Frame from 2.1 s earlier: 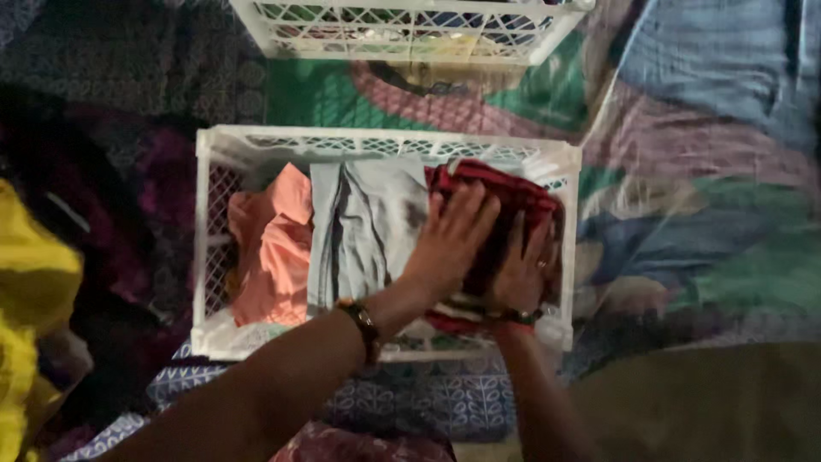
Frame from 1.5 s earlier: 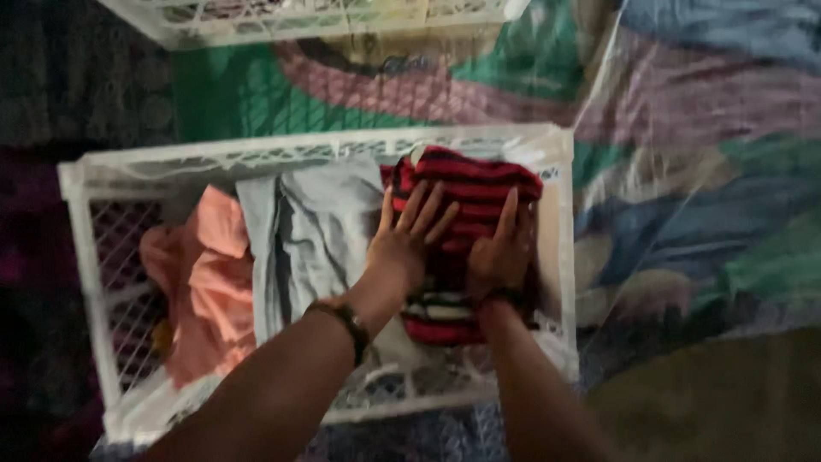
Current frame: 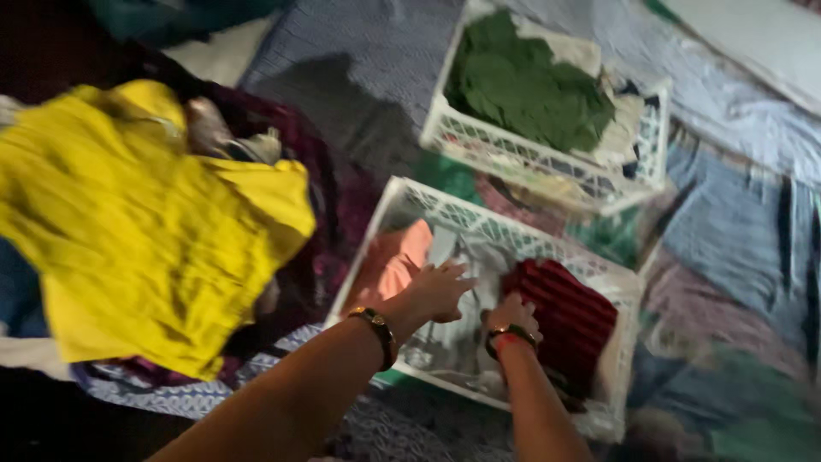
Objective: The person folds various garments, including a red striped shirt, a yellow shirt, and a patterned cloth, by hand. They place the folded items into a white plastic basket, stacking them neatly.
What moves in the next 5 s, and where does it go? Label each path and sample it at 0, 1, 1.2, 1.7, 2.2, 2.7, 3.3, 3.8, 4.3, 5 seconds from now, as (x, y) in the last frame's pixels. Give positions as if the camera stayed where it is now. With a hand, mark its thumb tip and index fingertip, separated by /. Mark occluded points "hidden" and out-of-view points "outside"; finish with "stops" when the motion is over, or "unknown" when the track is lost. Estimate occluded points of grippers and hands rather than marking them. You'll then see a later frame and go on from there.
crinkled mustard-yellow garment: (135, 231) (233, 248) (224, 239) (431, 210) (441, 280) (399, 289) (393, 302) (400, 285) (410, 276) (398, 277)
yellow shirt with navy collar: (263, 193) (263, 193) (263, 193) (263, 193) (263, 193) (263, 193) (263, 193) (263, 193) (263, 193) (139, 237)
left hand: (454, 317)/(472, 283) (115, 202)/(16, 134) (85, 196)/(66, 111) (386, 231)/(361, 118) (413, 289)/(409, 218) (393, 301)/(412, 250) (398, 329)/(408, 272) (400, 320)/(406, 276) (404, 305)/(407, 269) (146, 183)/(68, 148)
right hand: (484, 314)/(511, 305) (168, 222)/(200, 178) (227, 210)/(226, 152) (411, 220)/(424, 191) (453, 282)/(459, 269) (424, 305)/(423, 279) (413, 290)/(406, 243) (391, 276)/(400, 250) (412, 289)/(418, 262) (187, 234)/(246, 176)

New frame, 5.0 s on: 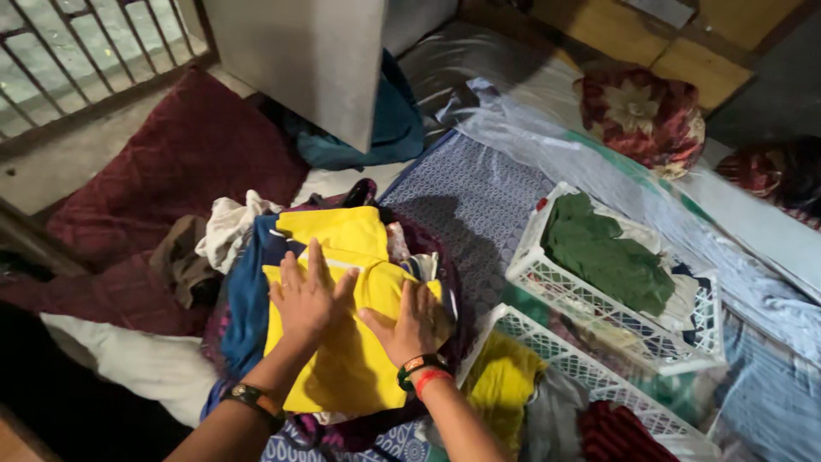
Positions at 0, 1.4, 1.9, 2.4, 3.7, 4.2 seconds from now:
yellow shirt with navy collar: (349, 314) (363, 285) (439, 309) (607, 391) (550, 398) (551, 397)
left hand: (356, 274)/(313, 241) (359, 279)/(358, 236) (420, 249)/(436, 251) (593, 354)/(582, 336) (537, 453)/(536, 403) (528, 445)/(535, 399)
right hand: (364, 317)/(412, 280) (384, 291)/(419, 258) (461, 298)/(455, 284) (622, 403)/(614, 384) (532, 460)/(536, 386) (532, 451)/(535, 383)

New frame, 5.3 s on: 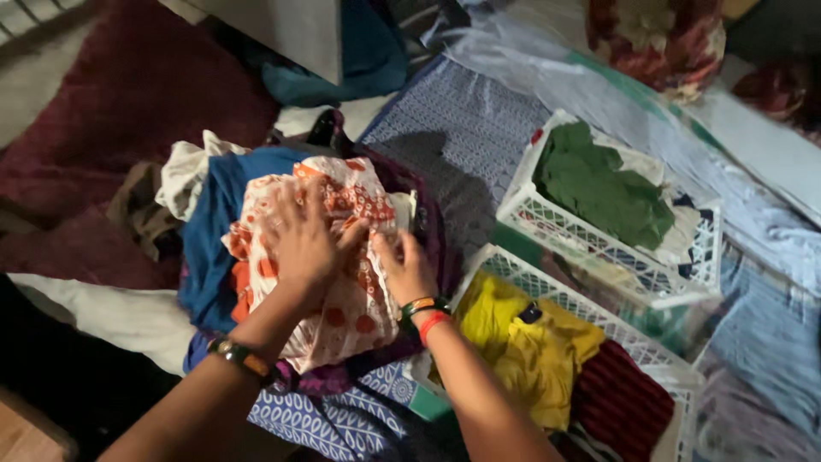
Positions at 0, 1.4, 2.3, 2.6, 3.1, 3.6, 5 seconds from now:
orange and white patterned cloth: (327, 257) (521, 286) (508, 315) (464, 323) (464, 320) (467, 306) (478, 296)
cream garment: (403, 212) (403, 212) (351, 255) (346, 247) (347, 237) (347, 237) (358, 237)
left hand: (364, 225)/(313, 178) (545, 256)/(550, 242) (444, 312)/(442, 307) (402, 218)/(411, 193) (466, 330)/(479, 287) (457, 304)/(468, 280) (359, 251)/(347, 199)
right hand: (379, 243)/(401, 231) (529, 290)/(539, 261) (547, 318)/(537, 308) (508, 319)/(495, 323) (476, 313)/(511, 289) (462, 296)/(471, 275) (422, 241)/(431, 232)

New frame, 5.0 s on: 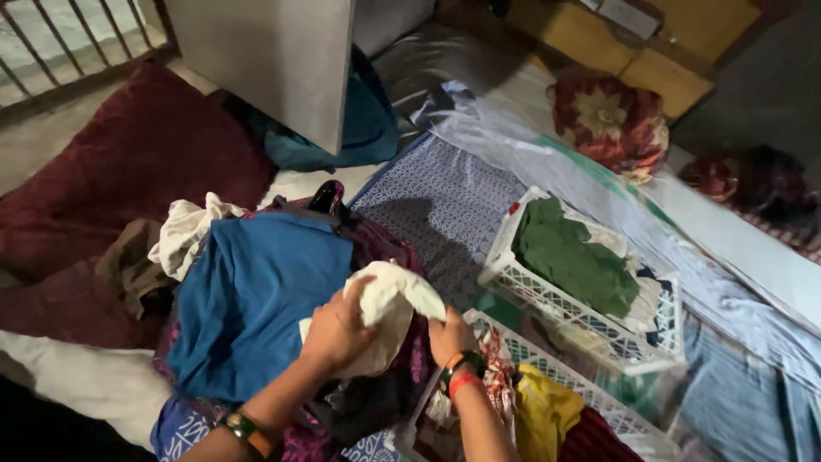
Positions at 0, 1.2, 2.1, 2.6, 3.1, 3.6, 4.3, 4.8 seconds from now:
cream garment: (378, 314) (567, 423) (517, 439) (516, 429) (532, 439) (545, 438) stops
blue garment: (257, 302) (257, 302) (257, 302) (257, 302) (257, 302) (257, 302) (292, 293) (405, 269)
left hand: (378, 328)/(369, 277) (557, 440)/(560, 380) outside/(507, 416) (501, 442)/(508, 406) (503, 452)/(514, 410) (382, 304)/(388, 264) (281, 276)/(239, 258) (359, 230)/(397, 257)
right hand: (429, 315)/(436, 306) (622, 405)/(606, 396) outside/(507, 425) (507, 453)/(503, 421) (525, 449)/(523, 410) (381, 333)/(391, 314) (303, 303)/(312, 305) (445, 277)/(433, 262)

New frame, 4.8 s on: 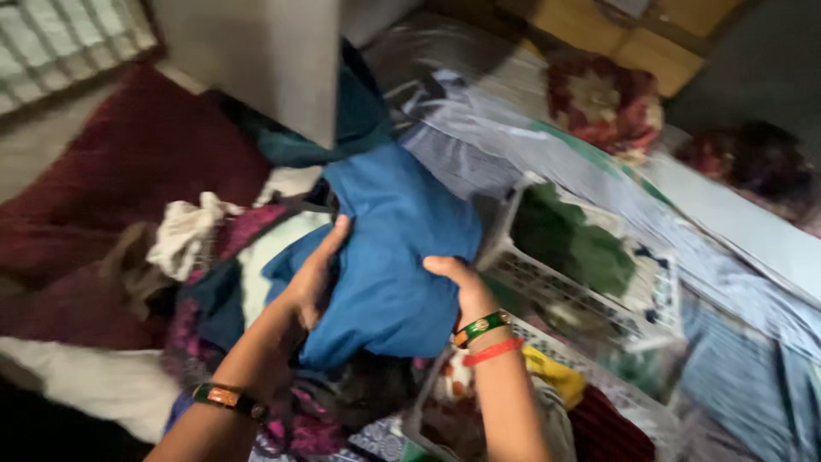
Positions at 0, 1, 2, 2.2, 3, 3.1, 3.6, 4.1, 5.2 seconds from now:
blue garment: (391, 257) (622, 314) (478, 352) (471, 357) (470, 356) (479, 351) (483, 361) stops
pale greenish-white garment: (276, 263) (276, 263) (276, 263) (276, 263) (276, 263) (276, 263) (276, 263) (295, 267) (342, 240)
left hand: (344, 221)/(384, 246) (626, 288)/(609, 255) (482, 386)/(477, 347) (469, 399)/(457, 361) (469, 381)/(460, 342) (467, 384)/(460, 342) (448, 403)/(456, 364) (302, 346)/(309, 282) (317, 230)/(327, 223)
right hand: (430, 261)/(419, 249) (644, 350)/(629, 331) (478, 359)/(504, 338) (464, 359)/(484, 333) (467, 350)/(491, 325) (471, 372)/(495, 336) (465, 388)/(490, 363) (336, 325)/(355, 292) (378, 241)/(383, 233)

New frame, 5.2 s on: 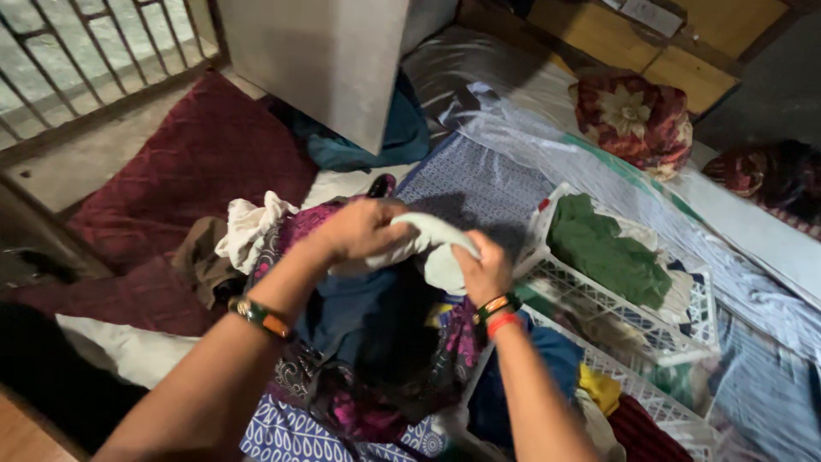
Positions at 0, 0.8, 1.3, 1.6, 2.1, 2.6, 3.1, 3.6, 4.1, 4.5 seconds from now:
pale greenish-white garment: (423, 241) (668, 363) (607, 436) (613, 432) (613, 447) (596, 434) (609, 427) stops
dark navy garment: (366, 321) (366, 321) (366, 321) (366, 321) (366, 321) (366, 321) (366, 321) (383, 297) (375, 298) (380, 281)
left hand: (412, 231)/(415, 225) (673, 398)/(689, 379) outside/(591, 460) outside/(582, 402) (553, 448)/(568, 413) (572, 449)/(572, 398) (529, 358)/(546, 340) (368, 304)/(352, 264) (385, 312)/(369, 263) (370, 317)/(393, 259)
right hand: (456, 243)/(459, 235) (737, 429)/(725, 402) outside (579, 398)/(594, 380) (574, 407)/(581, 388) (565, 402)/(576, 388) (519, 344)/(531, 323) (404, 311)/(447, 314) (403, 314)/(433, 297) (428, 287)/(439, 284)

